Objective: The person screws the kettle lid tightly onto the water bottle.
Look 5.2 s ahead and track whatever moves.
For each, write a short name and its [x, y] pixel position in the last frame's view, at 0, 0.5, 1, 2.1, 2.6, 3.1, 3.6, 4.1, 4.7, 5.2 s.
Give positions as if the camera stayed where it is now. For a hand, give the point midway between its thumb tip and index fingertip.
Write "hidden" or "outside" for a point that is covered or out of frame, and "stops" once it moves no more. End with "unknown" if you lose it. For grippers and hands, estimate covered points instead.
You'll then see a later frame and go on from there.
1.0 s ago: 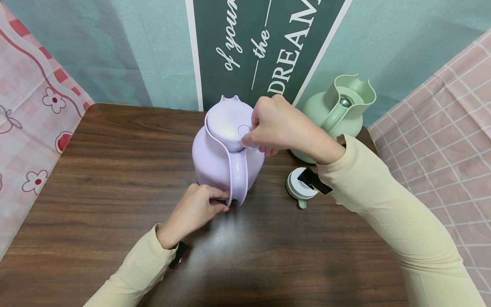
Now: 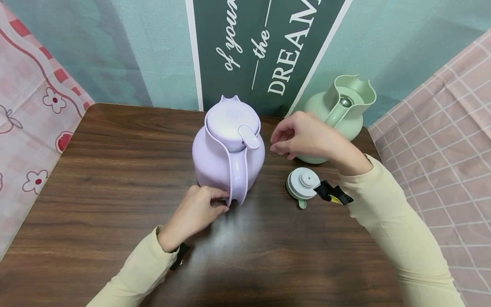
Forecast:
purple thermos kettle: [229, 155] [229, 155] [229, 155] [229, 155] [229, 156] [228, 157] [226, 155] [221, 150] [209, 142] [201, 137]
left hand: [233, 205] [233, 205] [233, 205] [234, 206] [232, 206] [230, 208] [223, 209] [217, 204] [199, 196] [191, 189]
right hand: [278, 149] [272, 168] [262, 181] [254, 183] [254, 184] [254, 184] [251, 183] [246, 182] [236, 174] [229, 170]

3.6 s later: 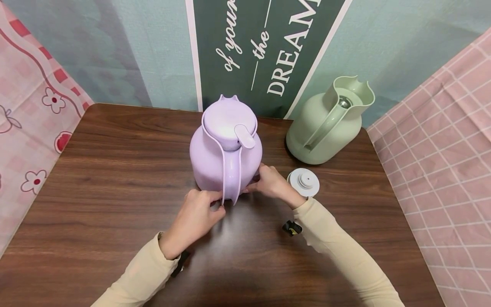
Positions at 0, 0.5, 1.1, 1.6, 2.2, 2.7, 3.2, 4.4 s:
purple thermos kettle: [226, 155] [220, 150] [208, 142] [200, 137] [191, 132] [185, 128] [181, 127] [180, 126]
left hand: [222, 209] [216, 205] [198, 197] [191, 189] [181, 181] [174, 177] [172, 174] [171, 174]
right hand: [250, 184] [245, 182] [235, 175] [228, 170] [219, 162] [215, 158] [212, 152] [213, 149]

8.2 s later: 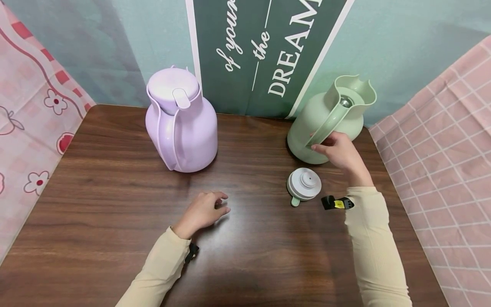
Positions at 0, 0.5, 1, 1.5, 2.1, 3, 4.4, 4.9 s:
green thermos kettle: [328, 123] [328, 124] [328, 123] [322, 123] [310, 123] [293, 128] [273, 142] [268, 148]
left hand: [233, 205] [230, 206] [225, 206] [223, 206] [222, 204] [227, 200] [230, 181] [234, 175]
right hand: [318, 142] [319, 144] [318, 145] [314, 146] [303, 150] [286, 161] [270, 185] [266, 193]

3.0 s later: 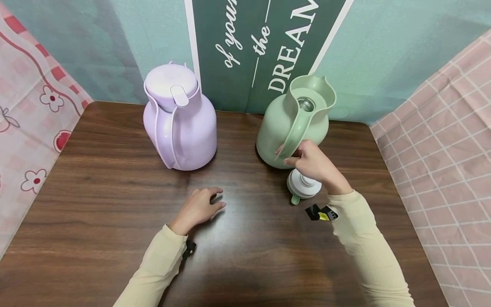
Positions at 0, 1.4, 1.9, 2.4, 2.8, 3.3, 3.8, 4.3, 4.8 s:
green thermos kettle: [294, 125] [273, 139] [269, 145] [264, 151] [259, 154] [255, 156] stops
left hand: [228, 199] [230, 179] [234, 173] [234, 171] [232, 168] [229, 168] unknown
right hand: [287, 158] [271, 183] [267, 191] [264, 200] [260, 204] [255, 207] [254, 207] [254, 208] [270, 204]

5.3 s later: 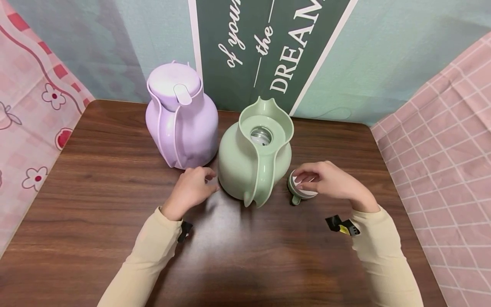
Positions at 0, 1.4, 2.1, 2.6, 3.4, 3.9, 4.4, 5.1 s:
green and white kettle lid: [303, 183] [302, 183] [303, 182] [303, 182] [303, 182] [308, 177] [316, 166] [343, 123]
left hand: [221, 183] [254, 205] [255, 204] [255, 204] [254, 204] [255, 204] [255, 204] [259, 199]
right hand: [302, 184] [309, 181] [308, 180] [309, 180] [311, 178] [317, 175] [326, 165] [353, 126]

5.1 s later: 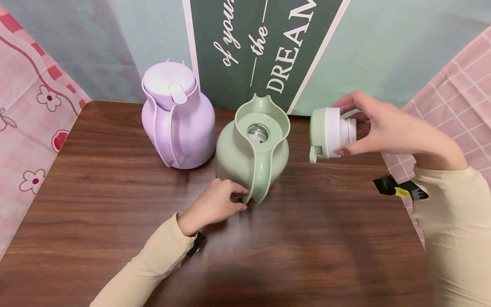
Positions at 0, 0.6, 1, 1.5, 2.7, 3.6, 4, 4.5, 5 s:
green and white kettle lid: [331, 133] [311, 107] [286, 105] [272, 114] [265, 120] stops
right hand: [346, 131] [328, 102] [300, 100] [285, 109] [277, 115] [277, 108] [280, 109] [278, 109] [274, 111]

